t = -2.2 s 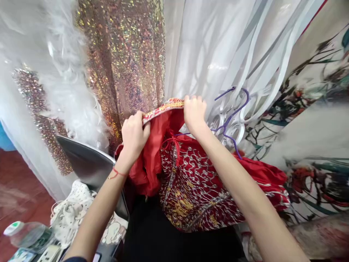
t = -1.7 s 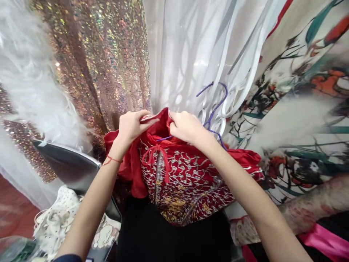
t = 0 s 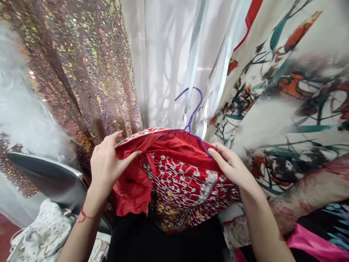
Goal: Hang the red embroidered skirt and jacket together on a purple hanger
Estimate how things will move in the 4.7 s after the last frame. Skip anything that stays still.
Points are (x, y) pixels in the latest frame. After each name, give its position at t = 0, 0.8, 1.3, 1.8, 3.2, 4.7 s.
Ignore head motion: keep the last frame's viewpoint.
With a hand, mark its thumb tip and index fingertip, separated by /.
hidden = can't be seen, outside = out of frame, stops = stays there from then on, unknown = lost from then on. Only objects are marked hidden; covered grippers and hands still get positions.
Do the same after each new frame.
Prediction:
red and gold embroidered jacket: (142, 156) (136, 156) (136, 150) (170, 146) (178, 148) (178, 167)
left hand: (137, 150)/(122, 133) (118, 141)/(116, 141) (128, 145)/(123, 136) (142, 164)/(142, 169) (243, 177)/(233, 160) (206, 208)/(209, 214)
right hand: (209, 149)/(206, 155) (202, 152)/(196, 152) (204, 152)/(199, 154) (237, 139)/(235, 139) (257, 177)/(250, 178) (213, 242)/(206, 230)

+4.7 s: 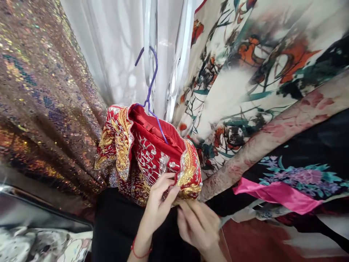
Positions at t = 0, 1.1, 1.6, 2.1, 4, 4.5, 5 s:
red and gold embroidered jacket: (147, 153) (150, 160) (148, 157) (144, 154) (150, 154) (149, 151) (149, 150)
left hand: (175, 185)/(179, 189) (147, 163)/(149, 167) (146, 172)/(148, 170) (144, 169)/(142, 177) (129, 182)/(133, 185) (133, 193)/(137, 191) (140, 193)/(144, 191)
right hand: (182, 213)/(175, 205) (191, 169)/(197, 168) (193, 155)/(202, 150) (184, 151)/(200, 140) (141, 194)/(141, 192) (154, 194)/(153, 193) (151, 195)/(149, 194)

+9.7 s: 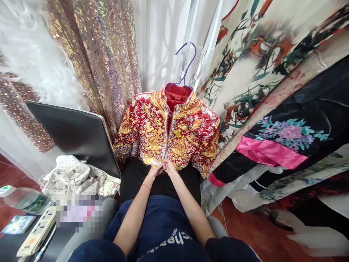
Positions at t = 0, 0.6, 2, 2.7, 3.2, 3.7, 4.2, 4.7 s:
left hand: (161, 162)/(163, 163) (160, 159)/(158, 158) (162, 138)/(164, 136) (156, 126)/(155, 129) (163, 139)/(163, 134) (166, 136)/(166, 135) (169, 109)/(169, 108) (164, 102)/(164, 95)
right hand: (162, 154)/(161, 155) (166, 132)/(165, 138) (164, 129)/(162, 134) (165, 129)/(160, 133) (165, 129)/(162, 134) (167, 111)/(163, 117) (168, 115)/(164, 121) (177, 105)/(178, 96)

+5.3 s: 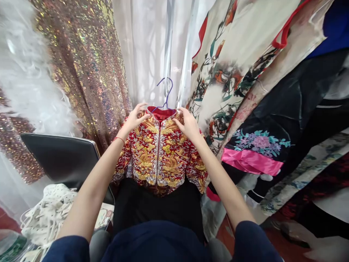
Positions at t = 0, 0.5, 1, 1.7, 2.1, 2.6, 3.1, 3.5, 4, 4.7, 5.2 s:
red and gold embroidered jacket: (160, 149) (161, 149) (161, 151) (161, 144) (155, 140) (157, 138) (162, 143) (162, 140) (160, 139) (160, 143) (164, 146)
left hand: (149, 116)/(147, 105) (133, 116)/(133, 117) (132, 121)/(126, 127) (133, 122)/(127, 128) (132, 122)/(128, 127) (131, 124)/(128, 128) (131, 126)/(128, 130) (133, 126)/(130, 127) (154, 127)/(150, 132) (159, 135)/(156, 147) (162, 159)/(157, 168)
right hand: (175, 118)/(176, 110) (189, 121)/(188, 124) (187, 124)/(190, 131) (187, 122)/(194, 129) (191, 120)/(189, 128) (189, 120)/(188, 123) (170, 132)/(170, 134) (161, 127)/(162, 133) (160, 131)/(159, 135) (161, 142)/(161, 145) (160, 166)/(160, 171)

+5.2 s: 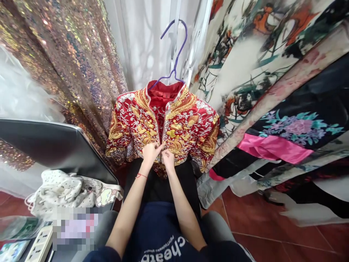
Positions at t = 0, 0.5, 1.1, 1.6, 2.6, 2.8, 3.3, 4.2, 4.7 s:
red and gold embroidered jacket: (165, 127) (165, 129) (165, 128) (168, 131) (170, 133) (174, 134) (182, 146) (235, 186) (184, 178)
left hand: (164, 143)/(158, 152) (158, 153)/(155, 158) (155, 157)/(153, 162) (148, 136)/(143, 134) unknown
right hand: (161, 150)/(161, 154) (159, 159)/(160, 157) (158, 162)/(160, 160) (180, 102)/(187, 98) (174, 101)/(183, 103) (175, 102)/(183, 103) (183, 103)/(185, 107) (309, 182)/(276, 183) (173, 161)/(169, 162)

